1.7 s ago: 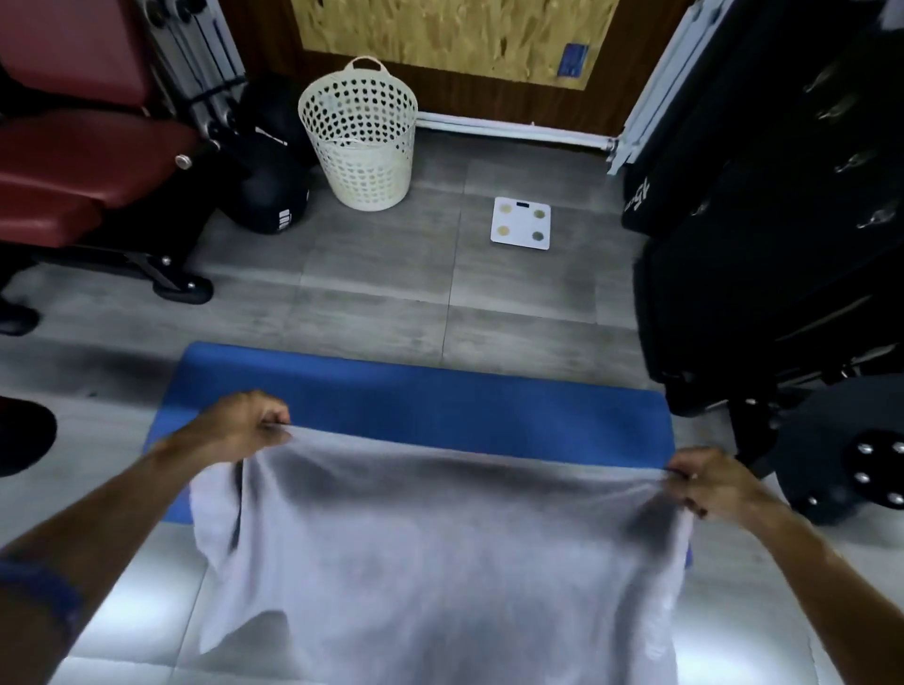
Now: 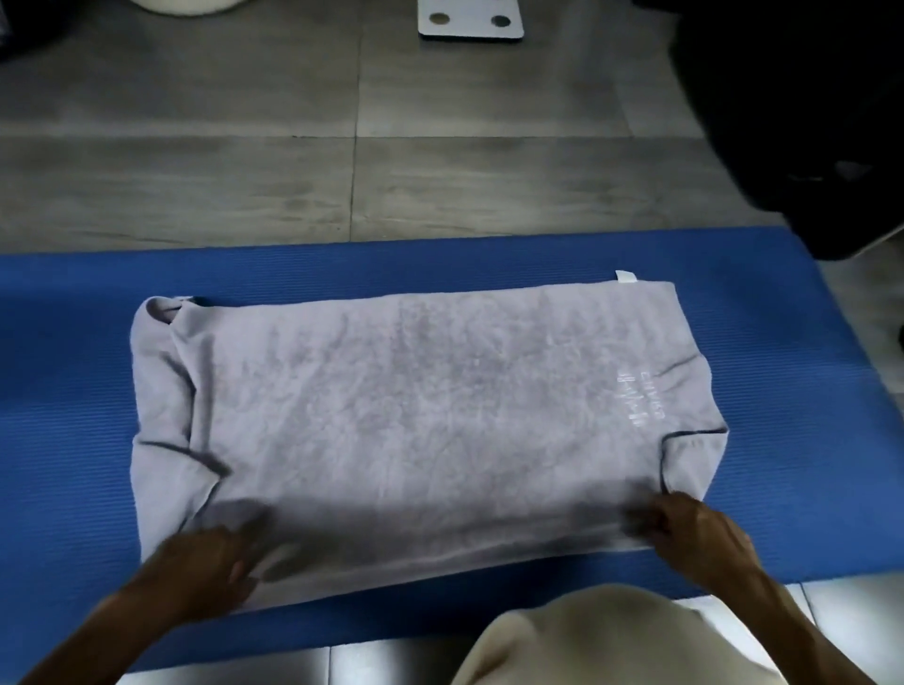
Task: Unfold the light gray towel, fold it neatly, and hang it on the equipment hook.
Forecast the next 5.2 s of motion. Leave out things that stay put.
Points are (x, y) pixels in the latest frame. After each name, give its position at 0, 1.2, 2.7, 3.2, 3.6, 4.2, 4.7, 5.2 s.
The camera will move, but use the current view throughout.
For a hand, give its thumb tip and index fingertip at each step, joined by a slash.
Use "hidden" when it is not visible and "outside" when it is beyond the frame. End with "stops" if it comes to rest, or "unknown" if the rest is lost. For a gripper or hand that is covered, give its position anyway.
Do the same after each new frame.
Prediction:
light gray towel: (424, 431) (433, 405) (348, 476) (379, 437) (381, 421) (399, 429) (436, 409) (413, 410)
left hand: (267, 563)/(256, 546) (198, 495)/(181, 497) (134, 577)/(95, 535) (336, 534)/(311, 494) (540, 642)/(550, 579) (499, 545)/(499, 512) (105, 569)/(106, 566) (57, 551)/(38, 577)
right hand: (647, 522)/(643, 504) (332, 452)/(321, 447) (152, 397)/(134, 364) (430, 598)/(409, 559) (646, 593)/(654, 563) (595, 502)/(601, 469) (325, 521)/(327, 509) (310, 509)/(312, 506)

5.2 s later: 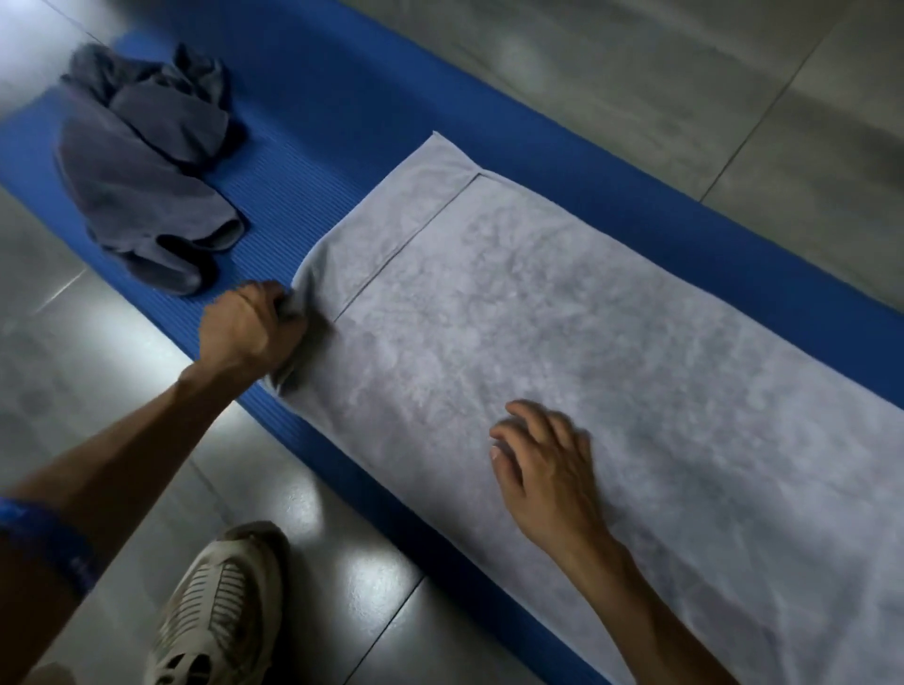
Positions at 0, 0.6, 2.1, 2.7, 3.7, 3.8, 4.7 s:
light gray towel: (664, 438) (749, 516) (868, 605) (729, 519) (641, 488) (644, 489) (672, 516)
left hand: (300, 310)/(278, 320) (579, 589)/(609, 550) (569, 559)/(569, 519) (431, 474)/(427, 461) outside outside outside
right hand: (498, 447)/(493, 441) (647, 419)/(646, 403) (740, 467)/(726, 456) (539, 345)/(538, 361) (818, 439)/(829, 408) (812, 440)/(817, 408) outside

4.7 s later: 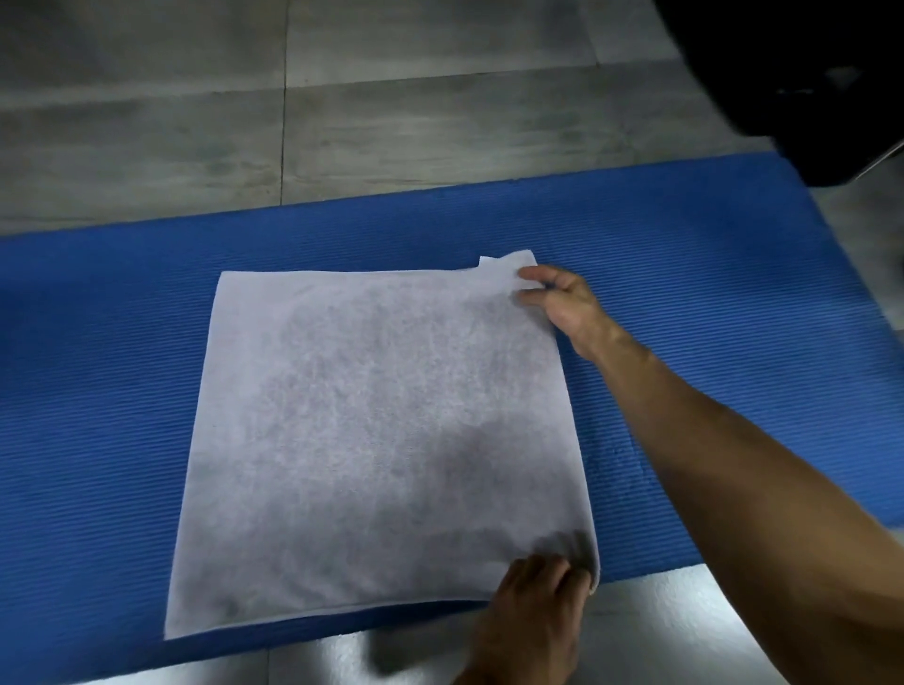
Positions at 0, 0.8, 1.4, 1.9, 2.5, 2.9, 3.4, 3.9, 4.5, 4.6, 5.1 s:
light gray towel: (384, 431) (392, 424) (392, 450) (387, 410) (401, 423) (411, 489) (412, 488) (406, 474) (405, 455) stops
left hand: (587, 662)/(590, 614) (232, 591)/(212, 567) (201, 646)/(167, 675) (164, 423)/(210, 429) (252, 564)/(282, 519) (247, 547)/(268, 523) (227, 517)/(213, 517) (198, 476)/(202, 472) (258, 467)/(271, 451) (257, 522)/(265, 494) (251, 524)/(235, 507)
right hand: (515, 297)/(516, 273) (545, 530)/(570, 481) (563, 586)/(571, 569) (581, 392)/(549, 399) (575, 500)/(554, 478) (576, 483)/(560, 455) (576, 453)/(585, 446) (579, 409)/(575, 404) (522, 426)/(515, 395) (526, 462)/(522, 419) (415, 493)/(398, 472)

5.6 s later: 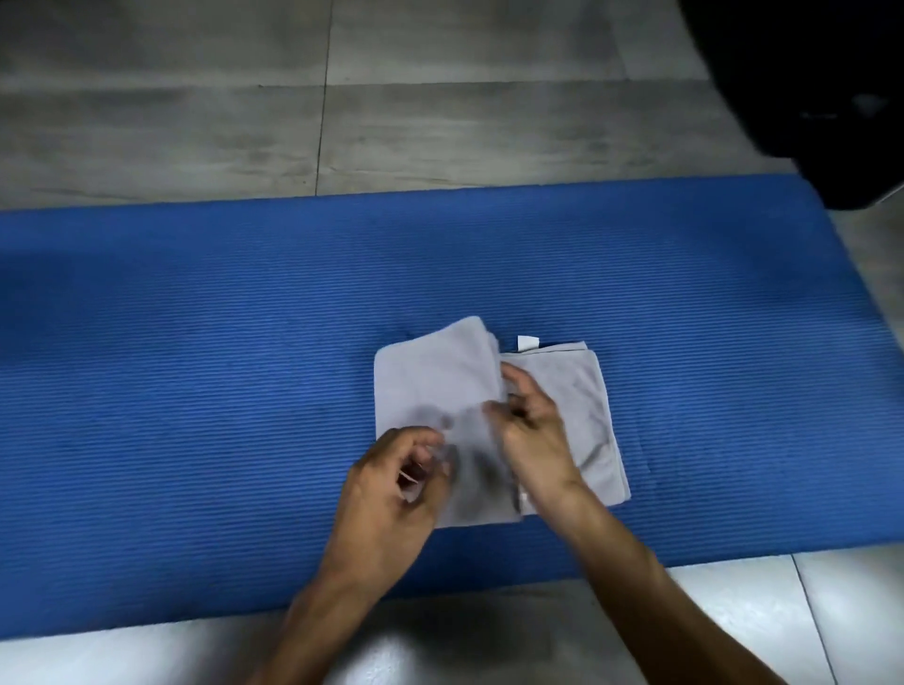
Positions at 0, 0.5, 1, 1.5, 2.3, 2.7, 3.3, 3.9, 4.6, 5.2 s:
light gray towel: (473, 417) (516, 431) (522, 421) (528, 426) (355, 217) hidden hidden hidden hidden outside
left hand: (453, 466)/(450, 445) (389, 501)/(391, 476) (370, 493)/(380, 479) (384, 491)/(398, 474) unknown
right hand: (490, 405)/(484, 365) (576, 425)/(586, 395) (498, 498)/(483, 469) (479, 517)/(470, 490) unknown

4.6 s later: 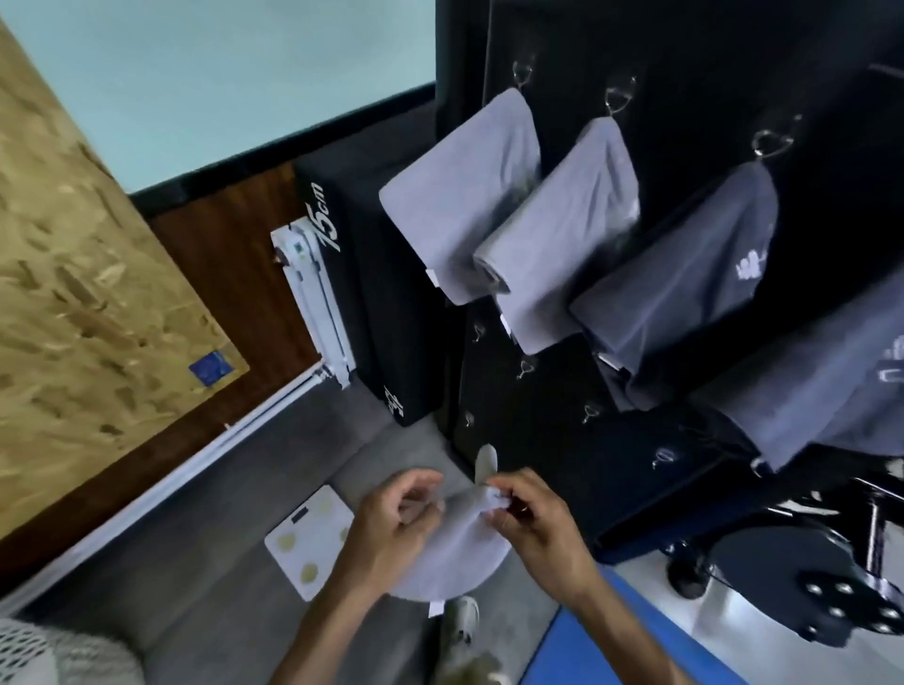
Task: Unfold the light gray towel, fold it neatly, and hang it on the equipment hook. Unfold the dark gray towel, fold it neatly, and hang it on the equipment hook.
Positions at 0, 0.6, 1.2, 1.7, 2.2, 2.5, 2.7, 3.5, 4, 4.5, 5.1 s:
light gray towel: (459, 548) (438, 409) (465, 384) (470, 376) (456, 379) stops
left hand: (446, 501)/(447, 482) (426, 375)/(430, 373) (455, 339)/(466, 333) (452, 365)/(456, 342) (380, 426)/(389, 400) (449, 501)/(473, 472) (555, 655)/(596, 627) unknown
right hand: (486, 510)/(480, 491) (446, 375)/(453, 366) (475, 344)/(474, 336) (466, 368)/(480, 352) (428, 508)/(446, 492) (435, 622)/(467, 613) outside unknown

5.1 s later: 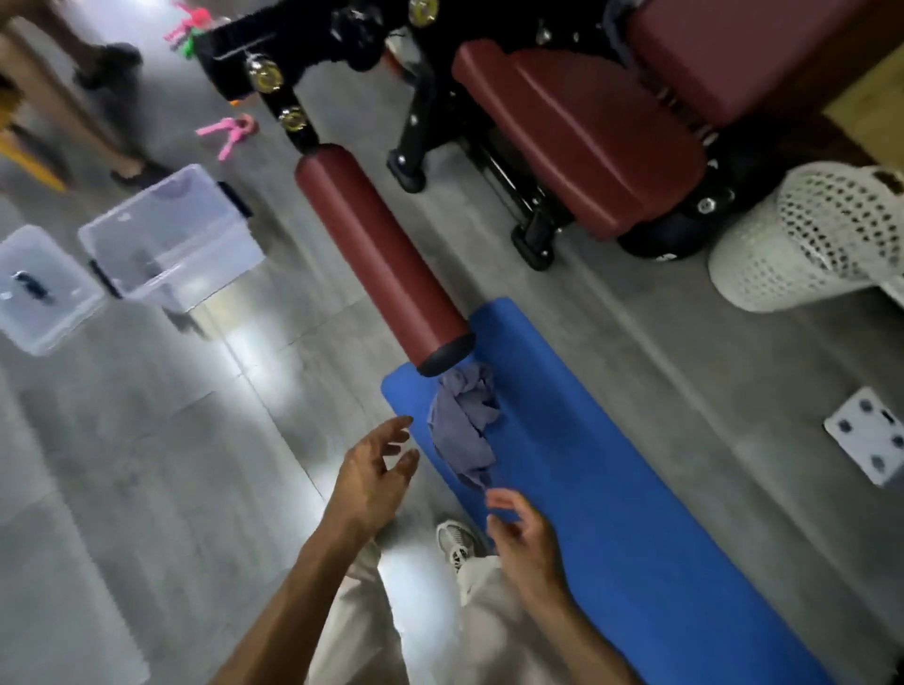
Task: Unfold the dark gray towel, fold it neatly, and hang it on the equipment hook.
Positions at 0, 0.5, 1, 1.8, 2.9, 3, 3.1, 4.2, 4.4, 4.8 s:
dark gray towel: (463, 419) (463, 419) (463, 419) (545, 487) outside outside outside outside outside outside
left hand: (413, 449)/(414, 416) (438, 458)/(447, 445) (445, 475)/(450, 467) (521, 522)/(536, 498) outside outside outside unknown
right hand: (488, 519)/(483, 496) (466, 508)/(462, 504) (467, 484)/(473, 475) (545, 540)/(555, 531) unknown

